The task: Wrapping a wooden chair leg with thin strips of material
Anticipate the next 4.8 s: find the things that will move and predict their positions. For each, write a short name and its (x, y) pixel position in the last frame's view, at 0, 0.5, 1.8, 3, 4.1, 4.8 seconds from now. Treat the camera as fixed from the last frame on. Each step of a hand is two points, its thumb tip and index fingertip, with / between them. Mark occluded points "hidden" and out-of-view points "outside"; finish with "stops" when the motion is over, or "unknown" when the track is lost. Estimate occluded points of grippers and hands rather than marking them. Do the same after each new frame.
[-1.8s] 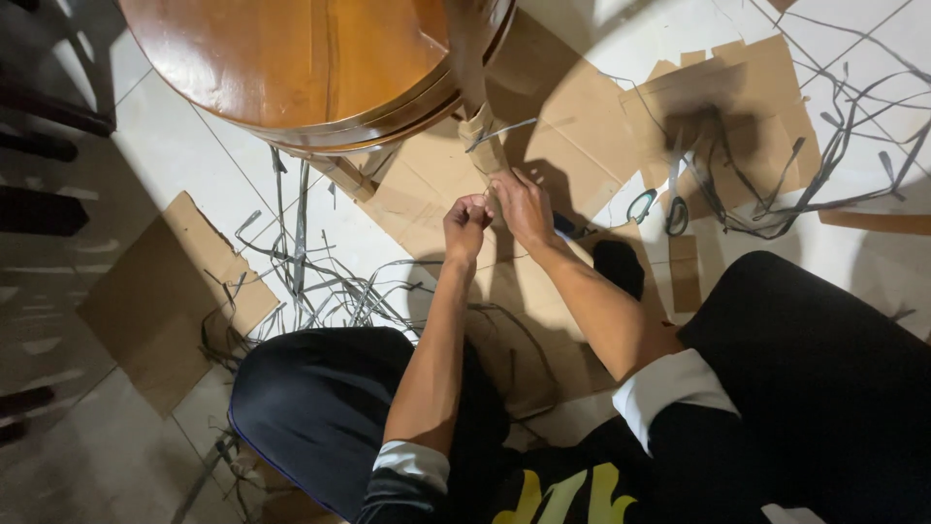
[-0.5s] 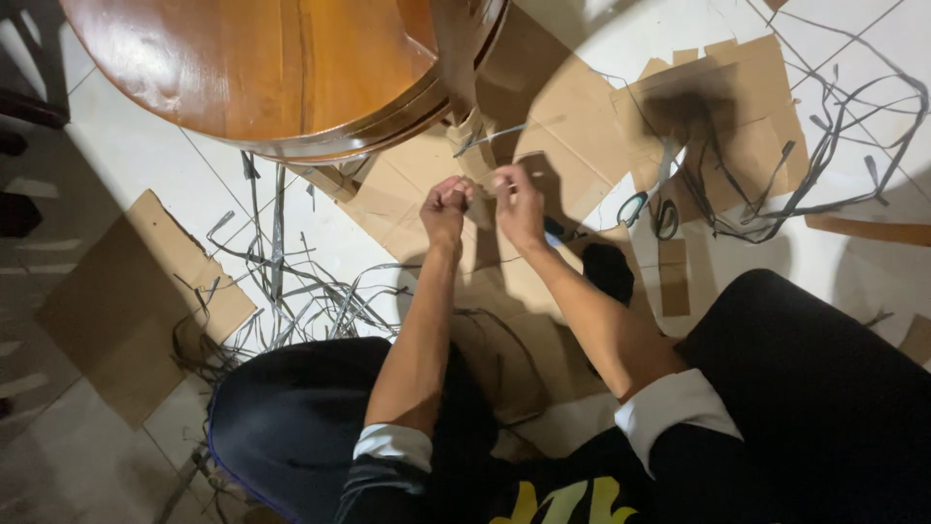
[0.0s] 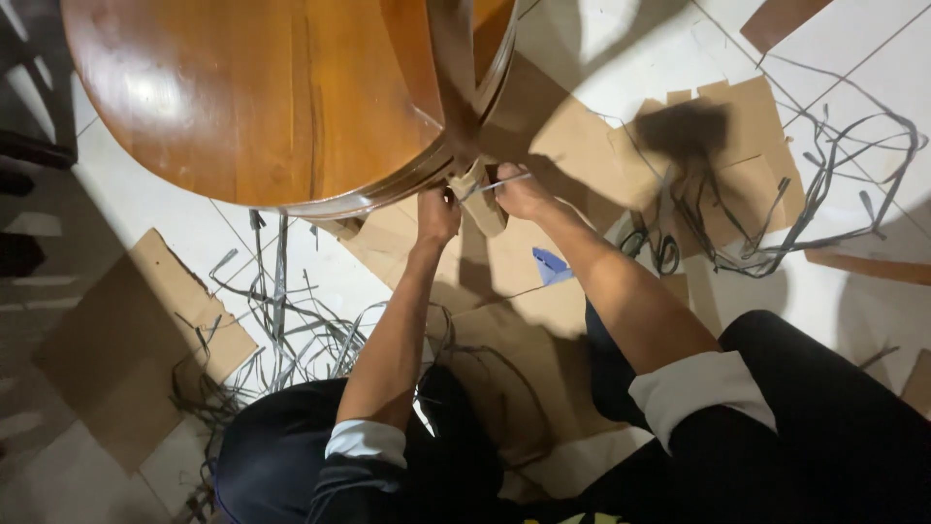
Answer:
short gray plastic strip: (463, 198) (466, 200) (477, 237) (468, 249) (472, 230) (470, 242)
left hand: (456, 191)/(460, 196) (451, 194)/(454, 192) (469, 236)/(474, 232) (457, 244)/(470, 235) (472, 222)/(474, 221) (476, 244)/(475, 236)
right hand: (492, 187)/(493, 183) (494, 183)/(495, 180) (488, 215)/(485, 213) (473, 231)/(472, 238) (476, 234)/(480, 240) (472, 229)/(475, 229)

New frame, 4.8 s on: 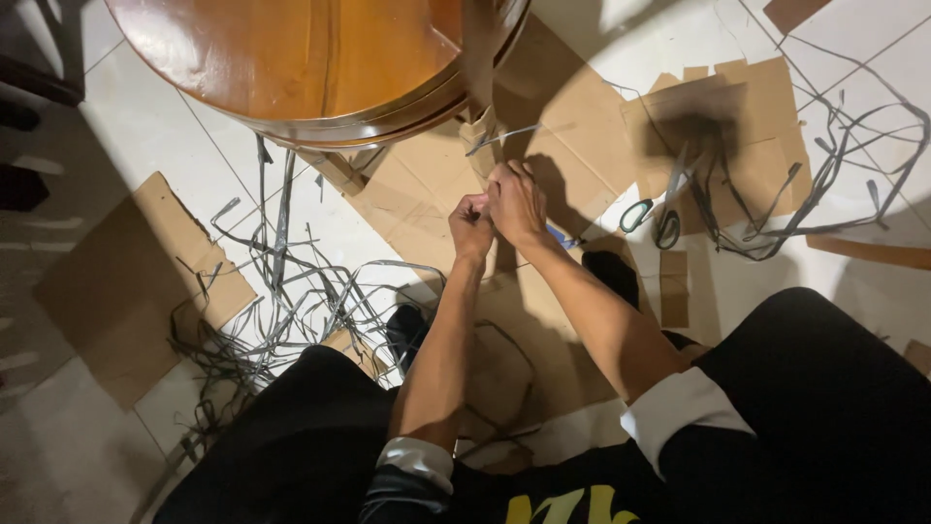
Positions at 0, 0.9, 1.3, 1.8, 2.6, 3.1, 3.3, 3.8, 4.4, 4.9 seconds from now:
short gray plastic strip: (486, 201) (489, 193) (488, 191) (486, 203) (487, 180) (491, 171) (492, 171) (498, 176) (506, 179) (527, 187)
left hand: (491, 205)/(491, 196) (491, 182)/(495, 181) (487, 193)/(489, 186) (484, 204)/(481, 212) (439, 186)/(445, 183) (463, 155)/(468, 164) (476, 171)/(467, 167) (493, 179)/(489, 182) (501, 174)/(499, 178) (500, 176)/(496, 182)
right hand: (491, 184)/(494, 185) (499, 181)/(494, 184) (489, 181)/(490, 177) (493, 196)/(487, 195) (519, 168)/(516, 172) (515, 151)/(514, 156) (516, 153)/(514, 157) (514, 152)/(515, 156) (516, 158)/(522, 158) (505, 179)/(504, 183)

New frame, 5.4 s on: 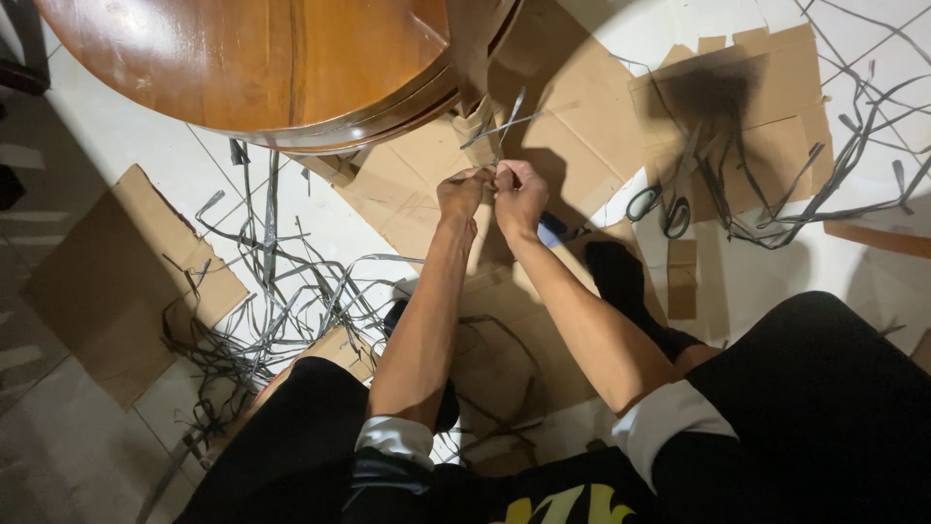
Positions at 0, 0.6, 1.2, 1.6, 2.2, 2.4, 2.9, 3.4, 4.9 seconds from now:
short gray plastic strip: (503, 146) (503, 149) (497, 168) (500, 168) (502, 160) (504, 154) (516, 144) (517, 174) (504, 262)
left hand: (499, 171)/(493, 171) (489, 172)/(476, 173) (496, 168)/(493, 172) (494, 171)/(492, 171) (493, 170)/(493, 170) (492, 168)/(493, 168) (492, 168)/(492, 170) (493, 170)/(491, 170) (478, 222)/(466, 220)
right hand: (504, 165)/(502, 161) (502, 162)/(495, 163) (500, 164)/(497, 165) (503, 151)/(503, 155) (507, 139)/(508, 140) (512, 130)/(508, 132) (535, 119)/(531, 122) (538, 162)/(537, 163) (527, 211)/(527, 210)

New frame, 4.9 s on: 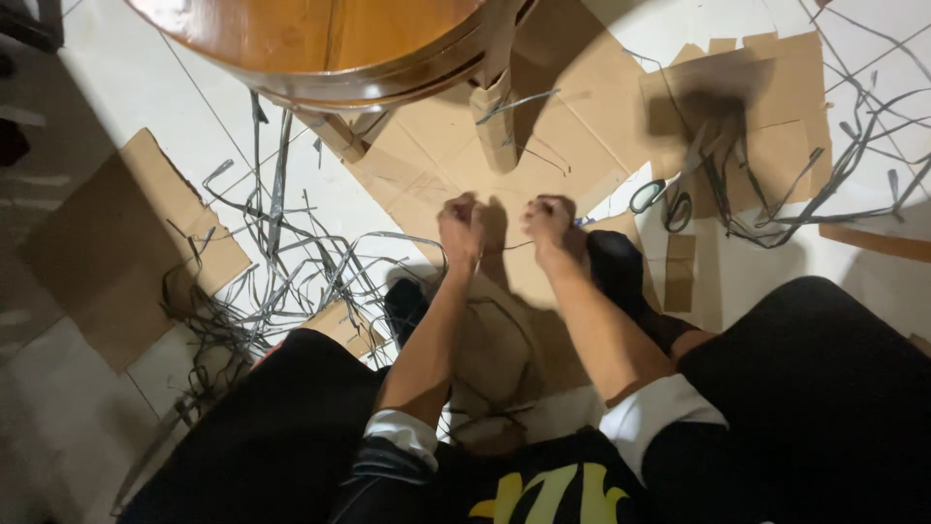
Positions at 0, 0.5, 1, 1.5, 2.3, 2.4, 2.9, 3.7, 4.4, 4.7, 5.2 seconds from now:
short gray plastic strip: (505, 247) (471, 301) (406, 247) hidden hidden hidden hidden hidden hidden hidden hidden
long dark gray plastic strip: (521, 332) (521, 332) (521, 296) (484, 292) (519, 251) (510, 328) stops
thin gray plastic strip: hidden hidden hidden hidden hidden hidden (213, 313) (382, 287) (520, 200) (509, 181) (518, 191)
left hand: (483, 204)/(471, 202) (437, 297)/(427, 273) (410, 267)/(417, 272) (302, 287)/(306, 276) (301, 343)/(288, 345) (305, 349)/(286, 363) (219, 303)/(220, 301) (404, 299)/(406, 294) (500, 208)/(486, 177) (514, 171)/(499, 152) (505, 168)/(495, 139)
right hand: (530, 200)/(530, 200) (489, 304)/(490, 292) (509, 229)/(490, 236) (439, 236)/(421, 251) (439, 307)/(406, 278) (427, 315)/(399, 290) (400, 299)/(379, 294) (375, 272)/(364, 272) (544, 192)/(552, 199) (524, 158)/(525, 153) (523, 154)/(521, 152)

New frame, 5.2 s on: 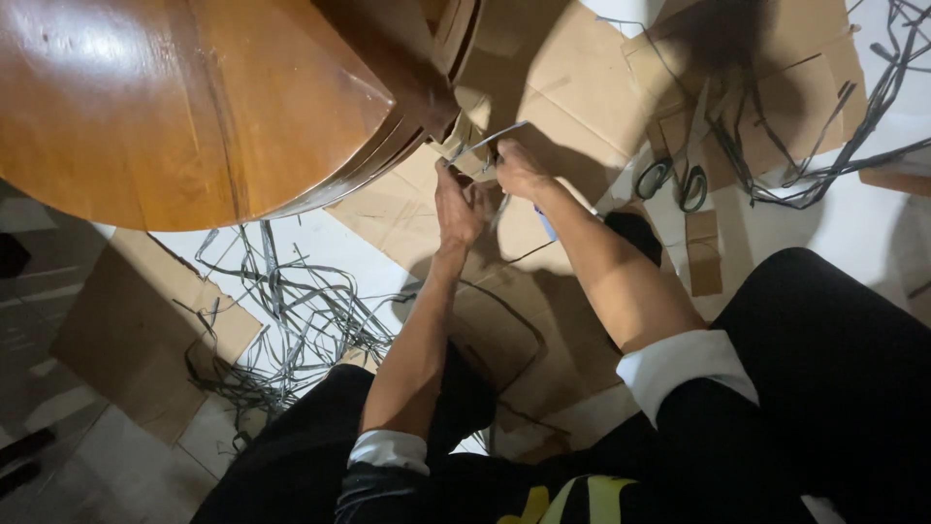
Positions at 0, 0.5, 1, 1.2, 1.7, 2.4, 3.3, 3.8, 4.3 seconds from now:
thin gray plastic strip: (495, 207) (511, 211) (479, 185) (480, 194) (471, 197) (489, 221) (485, 194) stops
left hand: (474, 189)/(457, 162) (454, 177)/(461, 182) (461, 184)/(464, 187) (467, 193)/(468, 192) (472, 215)/(476, 216) (459, 205)/(470, 204) (470, 203)/(472, 203) (451, 193)/(454, 194) (451, 166)/(454, 170)
right hand: (492, 164)/(491, 161) (488, 161)/(496, 149) (494, 181)/(494, 180) (495, 184)/(494, 180) (488, 188)/(485, 184) (479, 193)/(482, 203) (500, 215)/(498, 218) (517, 191)/(520, 198) (501, 174)/(506, 179)

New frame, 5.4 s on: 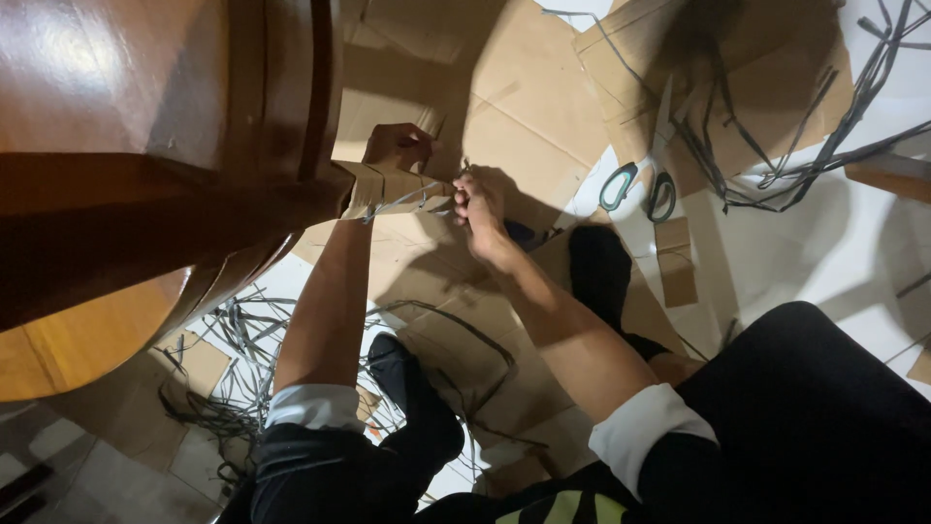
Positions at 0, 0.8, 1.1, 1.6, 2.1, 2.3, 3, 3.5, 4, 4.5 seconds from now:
thin gray plastic strip: (441, 204) (427, 195) (438, 188) (436, 188) (434, 193) (434, 190) (440, 188) (451, 183) (452, 202) (460, 213)
left hand: (431, 146)/(435, 144) (380, 205)/(379, 206) (439, 197)/(431, 204) (416, 205)/(413, 204) (422, 214)/(423, 216) (420, 207)/(420, 205) (419, 207)/(423, 211) (402, 208)/(400, 215) (440, 220)/(442, 224) (453, 219)/(458, 220)
right hand: (458, 178)/(459, 184) (447, 169)/(449, 164) (447, 161)/(447, 165) (461, 142)/(461, 149) (456, 156)/(457, 147) (447, 152)/(459, 138) (494, 158)/(494, 152) (508, 152)/(505, 157) (482, 225)/(481, 225) (456, 233)/(457, 238)

